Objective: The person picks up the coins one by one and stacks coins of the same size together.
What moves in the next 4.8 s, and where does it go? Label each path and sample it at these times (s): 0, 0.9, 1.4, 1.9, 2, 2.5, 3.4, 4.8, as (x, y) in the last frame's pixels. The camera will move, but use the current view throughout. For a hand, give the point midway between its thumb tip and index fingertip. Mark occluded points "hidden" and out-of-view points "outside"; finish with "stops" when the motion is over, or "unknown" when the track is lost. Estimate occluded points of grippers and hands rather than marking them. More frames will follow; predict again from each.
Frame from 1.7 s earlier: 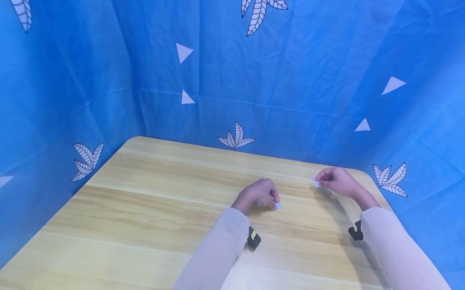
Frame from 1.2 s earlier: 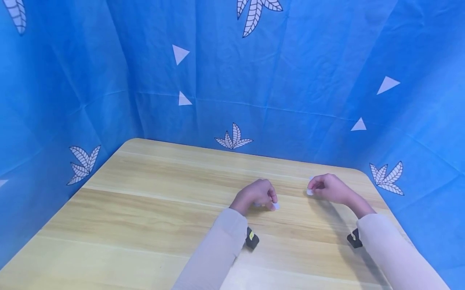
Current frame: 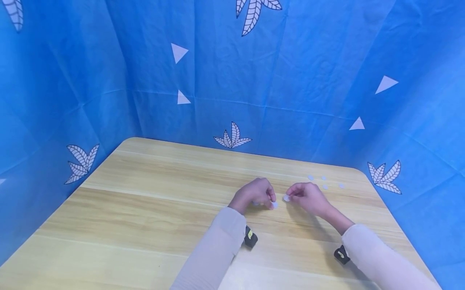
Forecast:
silver coin: (286, 198) (277, 204) (275, 203) (274, 205) (274, 204) hidden hidden hidden
right hand: (286, 197) (279, 205) (277, 203) (277, 202) (277, 202) (281, 200) (294, 195) (312, 177)

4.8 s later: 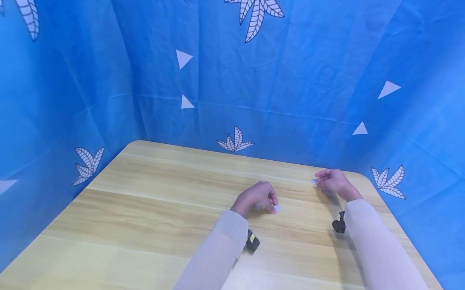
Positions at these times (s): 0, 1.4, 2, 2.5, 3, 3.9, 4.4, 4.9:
silver coin: (315, 182) (313, 181) (312, 183) (312, 185) (312, 190) (308, 198) (304, 202) (299, 205)
right hand: (314, 181) (312, 183) (310, 183) (313, 185) (312, 189) (307, 197) (302, 201) (297, 205)

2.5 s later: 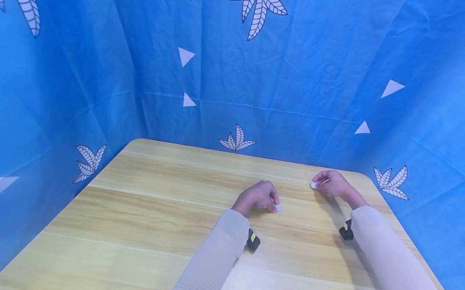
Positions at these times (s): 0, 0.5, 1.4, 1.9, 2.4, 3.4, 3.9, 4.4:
silver coin: (314, 185) (314, 190) (310, 197) (305, 201) (300, 204) (285, 209) (281, 207) (279, 206)
right hand: (314, 185) (314, 189) (308, 196) (304, 201) (299, 204) (283, 209) stops

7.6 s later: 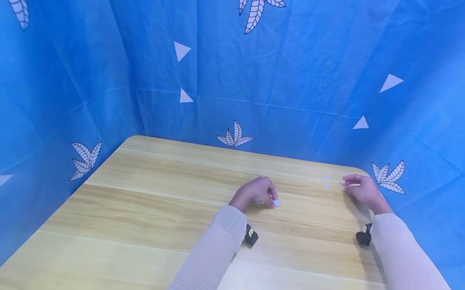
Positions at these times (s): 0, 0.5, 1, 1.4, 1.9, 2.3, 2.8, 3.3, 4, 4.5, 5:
silver coin: (344, 185) (344, 186) (346, 188) (344, 192) (342, 197) (336, 202) (326, 206) (318, 205) (310, 207) (302, 207) (297, 207)
right hand: (342, 184) (342, 186) (343, 189) (342, 192) (339, 198) (334, 202) (324, 206) (317, 206) (307, 208) (299, 209) (294, 207)

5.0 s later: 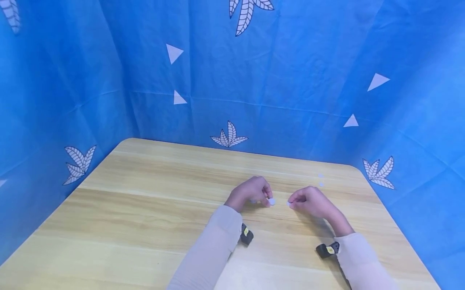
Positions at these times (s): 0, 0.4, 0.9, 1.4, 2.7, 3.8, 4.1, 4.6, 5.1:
small stack of silver coins: (272, 201) (273, 202) (282, 200) (289, 204) stops
left hand: (268, 203) (268, 203) (279, 202) (285, 204) stops
right hand: (288, 205) (289, 206) (290, 206) (290, 206) (302, 199) (318, 170) (320, 172) (318, 176) (319, 176)

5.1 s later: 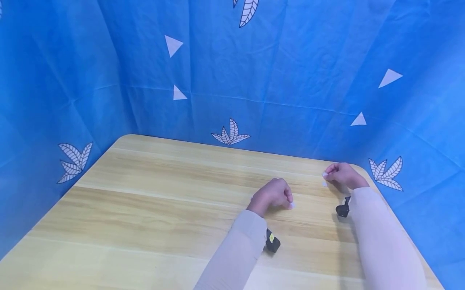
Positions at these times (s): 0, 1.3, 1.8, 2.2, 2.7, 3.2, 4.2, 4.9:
silver coin: (325, 174) (335, 181) (333, 188) (328, 193) (318, 198) (308, 202) (295, 203) (292, 205)
right hand: (323, 176) (335, 180) (332, 187) (326, 192) (316, 198) (306, 202) (295, 203) (294, 204)

